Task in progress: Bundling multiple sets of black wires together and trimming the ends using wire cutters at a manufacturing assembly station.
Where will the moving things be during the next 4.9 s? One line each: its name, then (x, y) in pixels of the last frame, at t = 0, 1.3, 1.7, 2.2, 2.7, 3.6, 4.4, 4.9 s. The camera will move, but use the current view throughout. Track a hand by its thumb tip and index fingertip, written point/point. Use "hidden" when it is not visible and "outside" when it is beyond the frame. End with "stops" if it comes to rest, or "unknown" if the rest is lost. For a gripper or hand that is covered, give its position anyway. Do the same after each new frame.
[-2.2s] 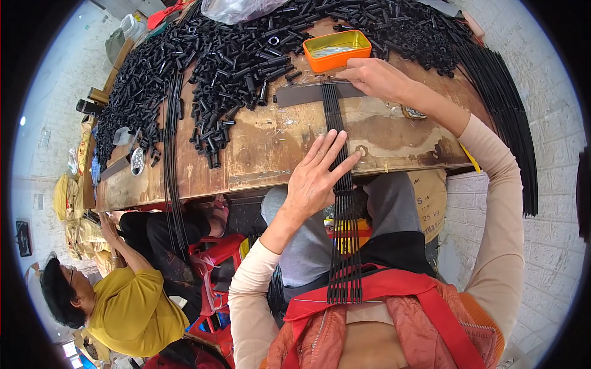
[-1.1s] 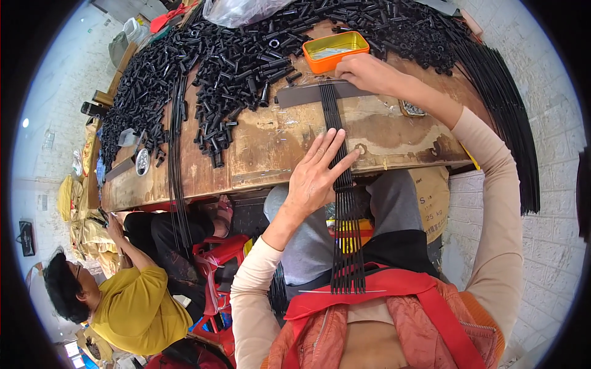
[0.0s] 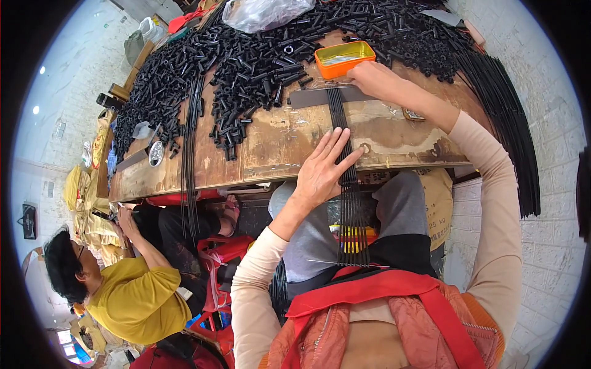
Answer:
bundle of black umbrella ribs: (349, 179) (376, 159) (401, 209) (368, 189) (359, 192) (354, 191) (365, 274) (363, 270)
black plastic flanged runner: hidden hidden hidden hidden hidden (307, 69) (282, 206) (292, 207)
thin silver wire: (332, 88) hidden hidden hidden (357, 178) (352, 178) (342, 209) (338, 205)
left hand: (349, 174)/(364, 149) (358, 166)/(353, 164) (394, 209)/(394, 183) (366, 259)/(365, 251) (282, 122)/(288, 117) (313, 80)/(301, 74) (298, 191)/(301, 188) (304, 192)/(309, 188)
right hand: (352, 82)/(348, 78) (420, 137)/(439, 106) (431, 139)/(409, 169) (366, 212)/(360, 226) (349, 194)/(352, 195) (345, 194)/(345, 194) (346, 241)/(343, 237) (343, 236)/(341, 233)

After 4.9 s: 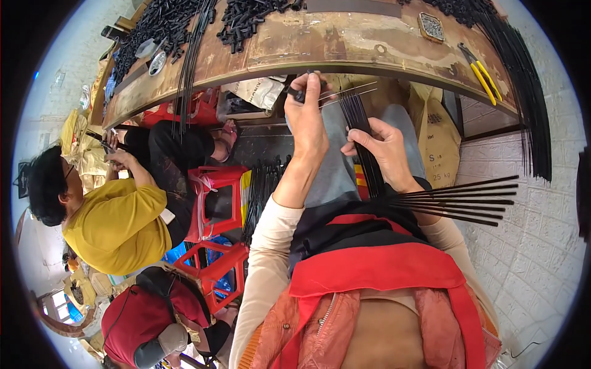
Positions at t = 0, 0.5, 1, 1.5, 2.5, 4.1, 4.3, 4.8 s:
black plastic flanged runner: (297, 94) (305, 105) (303, 103) (306, 105) (305, 106) (308, 114) stops
short black plastic cap: (311, 76) (328, 87) (330, 87) (336, 89) (336, 89) (339, 92) stops
thin silver wire: (349, 96) (358, 97) (360, 97) (363, 96) hidden (356, 98) stops
left hand: (313, 76)/(319, 77) (324, 89)/(330, 88) (328, 92)/(327, 80) (333, 93)/(332, 81) (332, 95)/(329, 80) (339, 108)/(340, 92) (339, 107)/(338, 92) (336, 108)/(341, 96)

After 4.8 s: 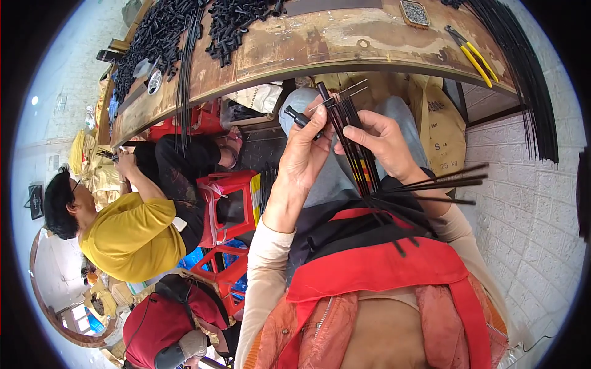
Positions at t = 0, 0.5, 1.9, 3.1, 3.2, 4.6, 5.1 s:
black plastic flanged runner: (298, 117) (302, 124) (315, 74) (315, 73) (315, 73) (318, 86) (319, 78)
left hand: (320, 110)/(327, 96) (316, 111)/(340, 106) (323, 86)/(315, 79) (316, 82)/(315, 74) (316, 81)/(316, 73) (324, 109)/(319, 75) (329, 109)/(320, 86)
right hand: (348, 132)/(339, 127) (348, 132)/(337, 129) (348, 128)/(335, 114) (349, 127)/(335, 115) (349, 127)/(335, 114) (350, 128)/(332, 117) (351, 127)/(334, 112)

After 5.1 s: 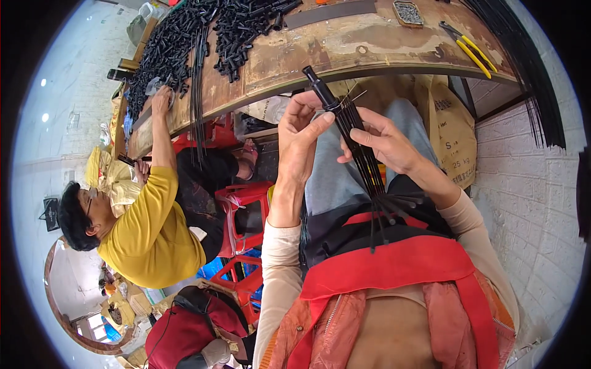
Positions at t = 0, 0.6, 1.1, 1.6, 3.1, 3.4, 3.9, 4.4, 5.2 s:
bundle of black umbrella ribs: (369, 171) (368, 166) (349, 153) (332, 135) (325, 143) (331, 123) (326, 123) (321, 122) (325, 127)
black plastic flanged runner: (319, 88) (322, 84) (315, 85) (298, 84) (287, 96) (314, 68) (317, 70) (309, 74) (309, 86)
thin silver wire: (349, 100) (347, 97) (346, 99) (334, 92) hidden (337, 87) (341, 89) (335, 90) (333, 100)
left hand: (332, 117)/(322, 95) (332, 112)/(319, 89) (327, 121)/(318, 100) (308, 116)/(304, 100) (296, 107)/(304, 98) (303, 99)/(323, 90) (339, 109)/(329, 97) (342, 109)/(332, 100) (338, 112)/(341, 107)
right hand: (354, 131)/(338, 119) (353, 126)/(336, 113) (348, 132)/(332, 110) (336, 127)/(329, 119) (333, 133)/(325, 130) (341, 120)/(335, 113) (345, 122)/(345, 113) (339, 124)/(341, 116) (343, 122)/(341, 121)

